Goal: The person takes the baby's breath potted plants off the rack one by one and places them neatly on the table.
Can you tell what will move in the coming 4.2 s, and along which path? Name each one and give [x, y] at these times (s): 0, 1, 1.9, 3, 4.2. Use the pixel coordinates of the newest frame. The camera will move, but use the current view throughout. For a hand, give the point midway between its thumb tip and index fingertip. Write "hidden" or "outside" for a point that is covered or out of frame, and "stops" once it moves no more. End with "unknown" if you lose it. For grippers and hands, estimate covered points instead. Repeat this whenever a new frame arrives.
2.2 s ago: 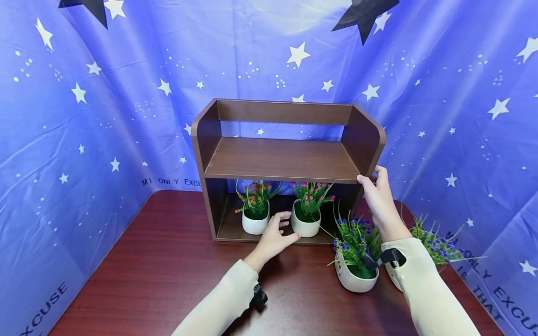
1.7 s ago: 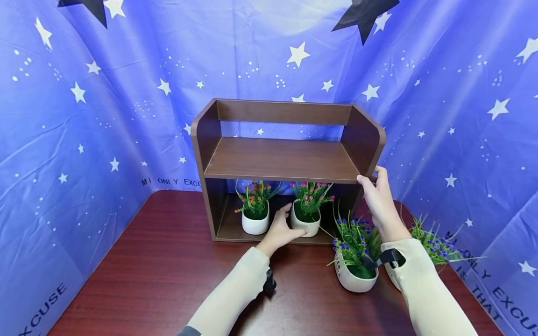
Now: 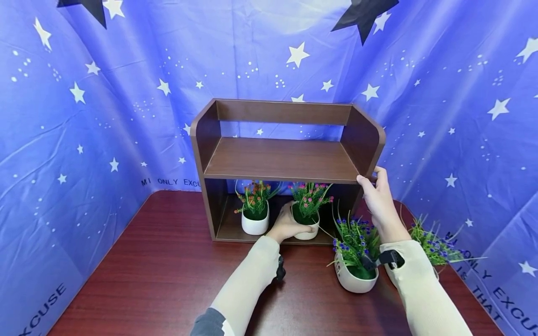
white pot with pink flowers: [307, 215] [301, 225] [292, 246] [292, 255] [292, 255]
left hand: [308, 216] [302, 227] [292, 250] [294, 261] [269, 241]

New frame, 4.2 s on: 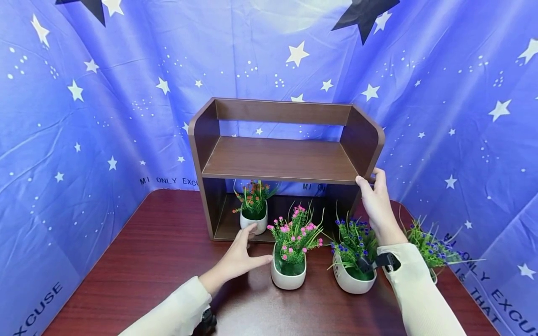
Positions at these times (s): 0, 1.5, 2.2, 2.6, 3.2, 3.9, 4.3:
left hand: [267, 241] [252, 213] [256, 210] [259, 211] [261, 215] [253, 214] [254, 215]

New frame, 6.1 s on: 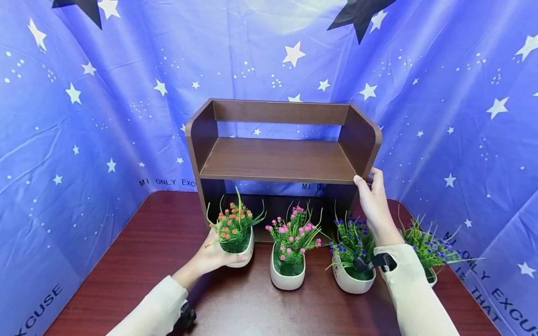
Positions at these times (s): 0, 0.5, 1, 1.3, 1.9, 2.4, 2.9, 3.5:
white pot with orange flowers: [235, 238] [230, 244] [226, 248] [223, 251] stops
left hand: [245, 237] [238, 244] [232, 250] [230, 252] [229, 255] [231, 250] [219, 243] [218, 231]

